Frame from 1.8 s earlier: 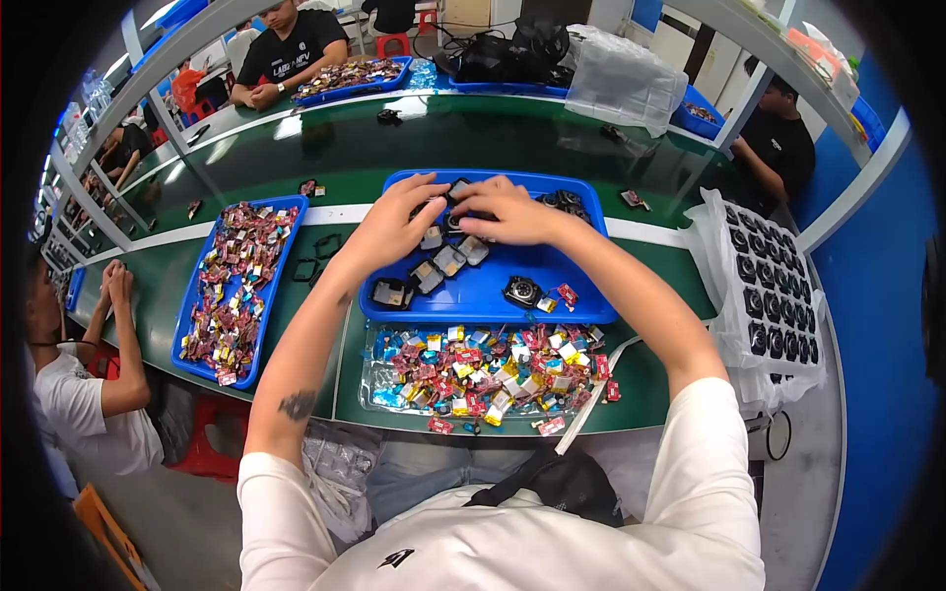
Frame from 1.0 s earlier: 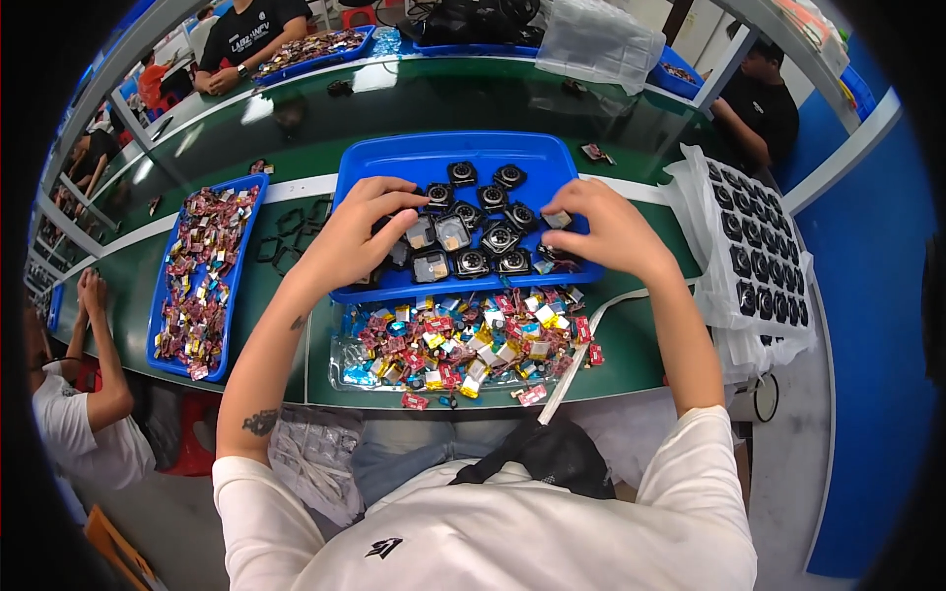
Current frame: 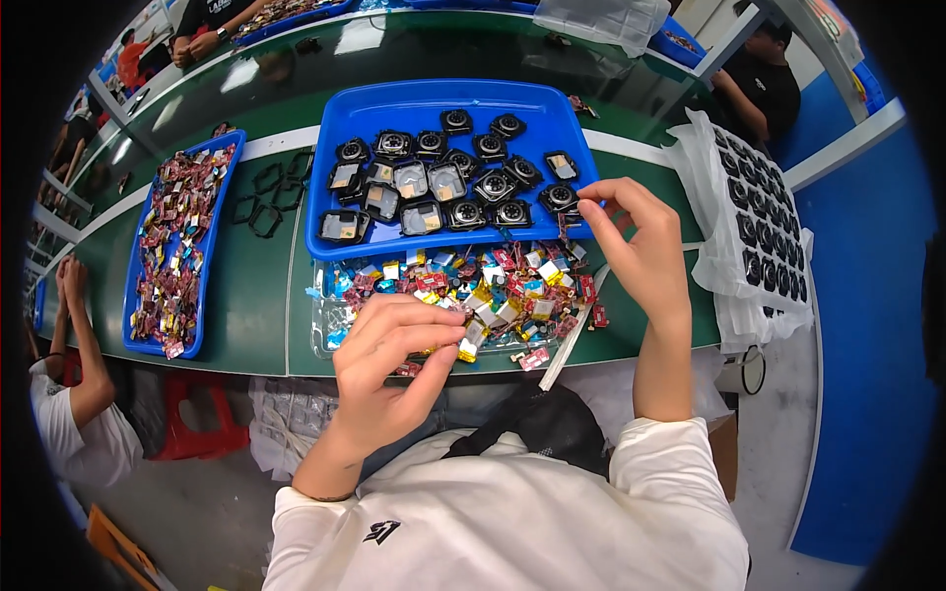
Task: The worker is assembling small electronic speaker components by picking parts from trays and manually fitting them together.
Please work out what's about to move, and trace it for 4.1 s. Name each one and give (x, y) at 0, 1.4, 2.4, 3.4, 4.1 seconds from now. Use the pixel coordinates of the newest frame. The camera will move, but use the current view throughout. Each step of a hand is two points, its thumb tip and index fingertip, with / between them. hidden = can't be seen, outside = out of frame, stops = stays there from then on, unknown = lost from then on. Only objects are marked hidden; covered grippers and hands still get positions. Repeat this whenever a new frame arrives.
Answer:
red circuit board with battery 1: (571, 220) (462, 339) (441, 353) (425, 364) (420, 371)
left hand: (449, 345)/(459, 331) (423, 358)/(420, 349) (442, 369)/(425, 366) (453, 380)/(447, 368) (449, 385)/(445, 381)
right hand: (587, 209)/(590, 202) (481, 341)/(476, 328) (484, 357)/(469, 335) (481, 367)/(481, 358) (512, 302)/(517, 301)

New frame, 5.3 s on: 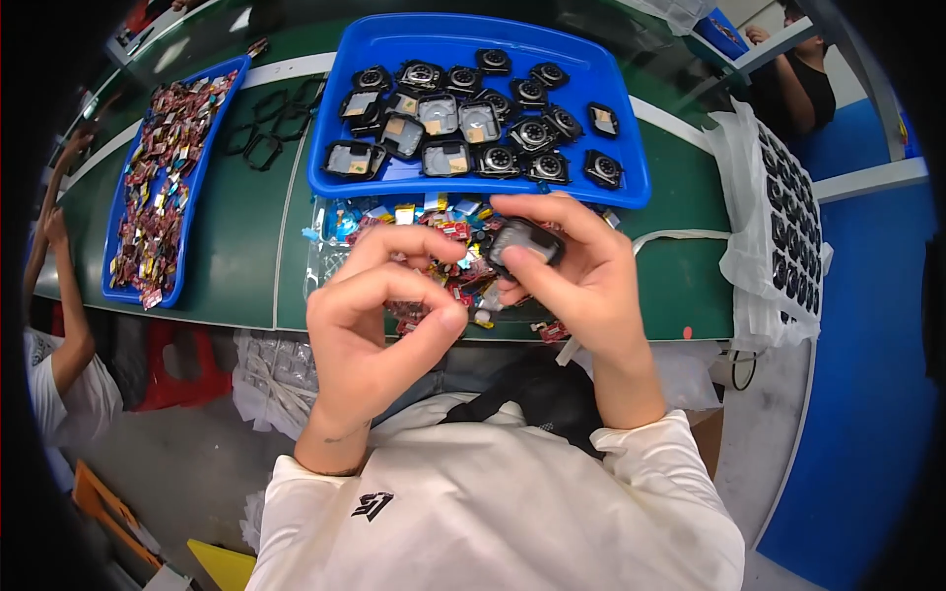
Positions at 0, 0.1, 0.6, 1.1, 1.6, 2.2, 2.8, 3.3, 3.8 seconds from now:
black watch casing 1: (525, 247) (495, 258) (492, 284) (491, 281) (488, 285) (519, 274) (524, 283) (507, 293) (656, 66)
red circuit board with battery 1: (421, 310) (414, 292) (438, 295) (437, 289) (438, 288) (502, 285) (511, 287) (509, 297) (652, 59)
left hand: (456, 319)/(450, 307) (458, 292)/(452, 280) (467, 288)/(462, 275) (472, 281)/(469, 271) (466, 278)/(467, 271) (470, 306)/(472, 283) (485, 301)/(482, 287) (483, 301)/(455, 292) (381, 275)/(393, 292)
right hand: (521, 249)/(517, 196) (487, 269)/(471, 211) (479, 297)/(463, 246) (481, 295)/(466, 243) (490, 293)/(468, 247) (525, 267)/(506, 229) (520, 284)/(514, 251) (508, 301)/(508, 265) (663, 62)/(663, 62)

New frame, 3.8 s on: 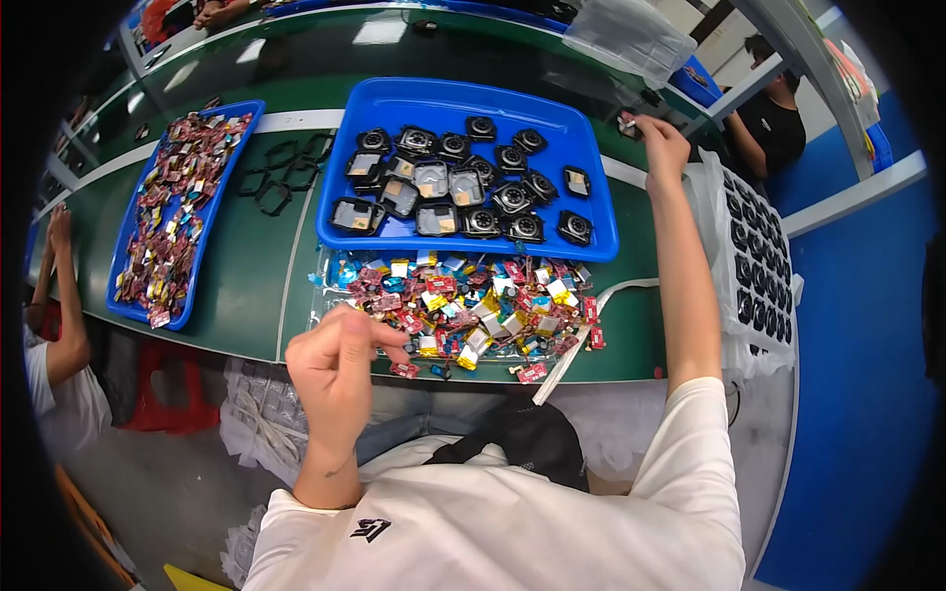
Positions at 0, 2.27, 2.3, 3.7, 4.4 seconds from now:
black watch casing 1: (630, 126) (600, 151) (600, 151) hidden hidden
red circuit board with battery 1: (627, 120) (606, 158) (606, 158) hidden hidden
red circuit board with battery 2: hidden (450, 306) (445, 304) (414, 336) (414, 346)
left hand: (383, 317)/(392, 332) (422, 307)/(426, 295) (419, 306)/(422, 292) (445, 340)/(443, 327) (436, 351)/(439, 348)
right hand: (636, 122)/(637, 121) (471, 305)/(467, 294) (472, 305)/(471, 294) (479, 316)/(476, 320) (625, 239)/(633, 223)

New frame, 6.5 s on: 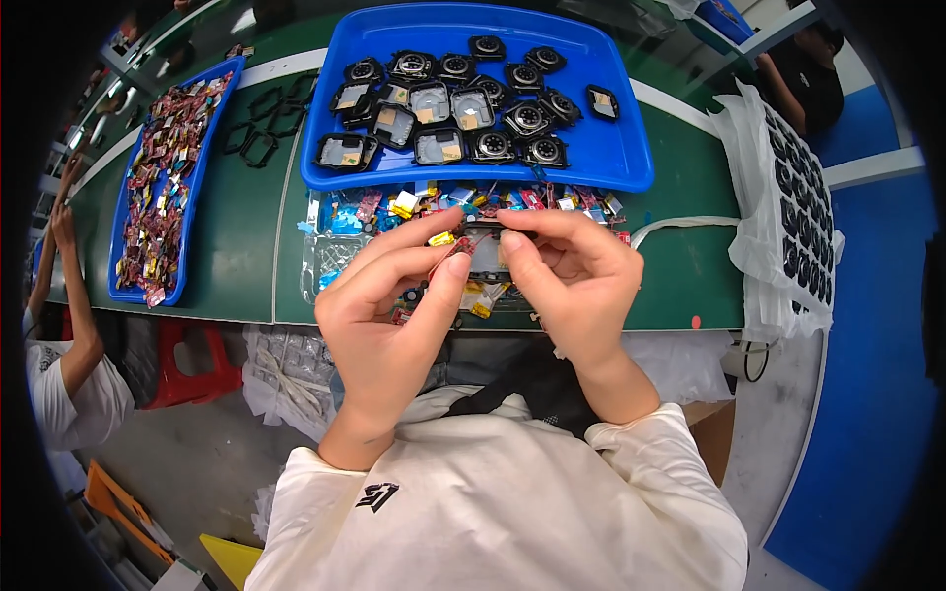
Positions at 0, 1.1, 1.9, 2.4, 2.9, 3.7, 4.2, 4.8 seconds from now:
black watch casing 2: (483, 251) (493, 251) (677, 69) (667, 67) stops
red circuit board with battery 2: (448, 260) (483, 256) (675, 68) stops
red circuit board with battery 3: hidden hidden hidden (379, 221) (421, 258) (425, 278) (436, 287) (404, 302)
left hand: (467, 263)/(459, 246) (471, 270)/(437, 273) (300, 251)/(315, 269) (367, 221)/(353, 215) (402, 258)/(391, 251) (410, 284)/(408, 282) (419, 289)/(407, 279) (444, 303)/(433, 283)
right hand: (506, 244)/(502, 215) (504, 272)/(521, 249) (683, 60)/(678, 60) (684, 65)/(685, 71) (466, 259)/(454, 231) (455, 271)/(458, 261) (460, 281)/(446, 259) (464, 278)/(463, 259)

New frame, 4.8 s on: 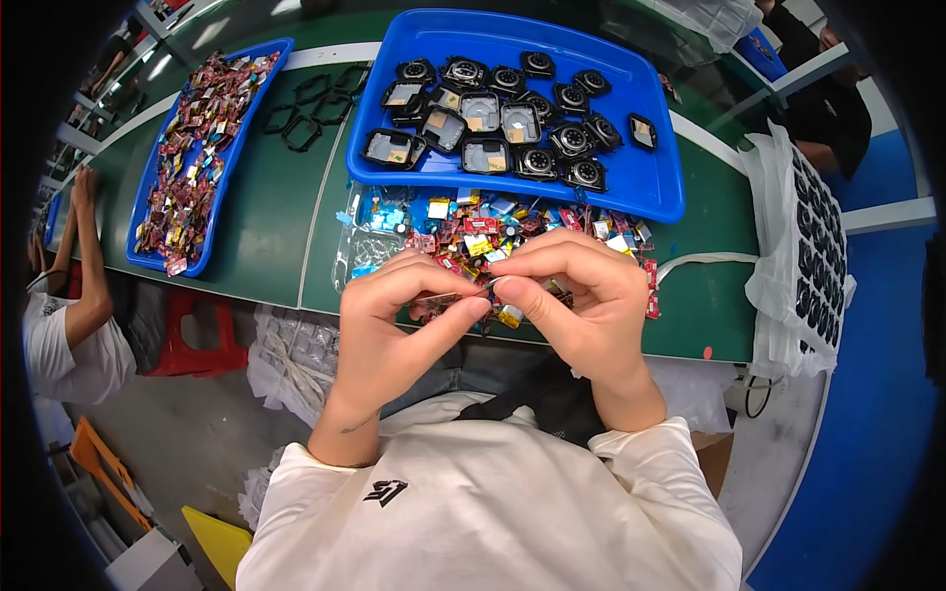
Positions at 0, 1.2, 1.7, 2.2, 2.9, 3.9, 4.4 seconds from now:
black watch casing 3: (573, 140) (576, 140) (575, 216) (503, 270) (524, 266) (552, 291) (717, 103)
red circuit board with battery 3: (440, 303) (426, 310) (428, 307) (444, 282) (497, 287) (538, 288) (714, 104)
left hand: (478, 308)/(470, 288) (463, 325)/(458, 314) (479, 322)/(474, 314) (485, 271)/(483, 264) (508, 287)/(507, 266) (514, 305)/(473, 311) (424, 281)/(441, 304)
right hand: (503, 287)/(504, 268) (601, 153)/(586, 111) (602, 238)/(584, 164) (518, 286)/(510, 228) (535, 278)/(542, 247) (544, 304)/(581, 293) (722, 99)/(722, 101)

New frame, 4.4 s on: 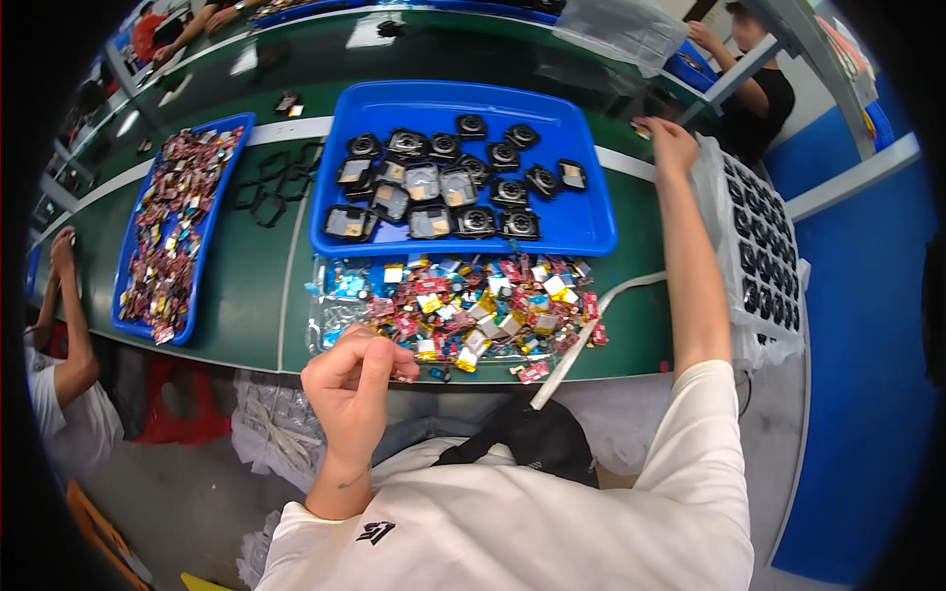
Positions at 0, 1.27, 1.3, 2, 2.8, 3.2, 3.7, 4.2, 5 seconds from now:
black watch casing 3: (645, 129) (621, 151) (621, 151) (621, 151) (621, 151) (621, 151) hidden hidden hidden
red circuit board with battery 3: (641, 130) (626, 157) (626, 157) (626, 157) (626, 157) (626, 157) hidden hidden hidden
black watch casing 4: (542, 180) (542, 180) (542, 180) (542, 180) (542, 180) (542, 180) (542, 180) (542, 180) (532, 246)
red circuit board with battery 4: hidden (433, 341) (434, 343) (465, 345) (411, 364) (402, 356) (406, 359) (394, 361) (405, 353)
left hand: (385, 338)/(402, 356) (416, 330)/(411, 325) (419, 337)/(414, 330) (457, 356)/(450, 349) (449, 366)/(447, 354) (441, 354)/(439, 348) (443, 353)/(440, 348) (425, 367)/(425, 362) (432, 354)/(430, 348)
right hand: (651, 123)/(652, 124) (452, 342)/(460, 330) (454, 345)/(461, 335) (480, 338)/(476, 329) (480, 359)/(476, 346) (476, 353)/(475, 338) (476, 360)/(490, 335) (547, 272)/(546, 246) (539, 244)/(527, 206)

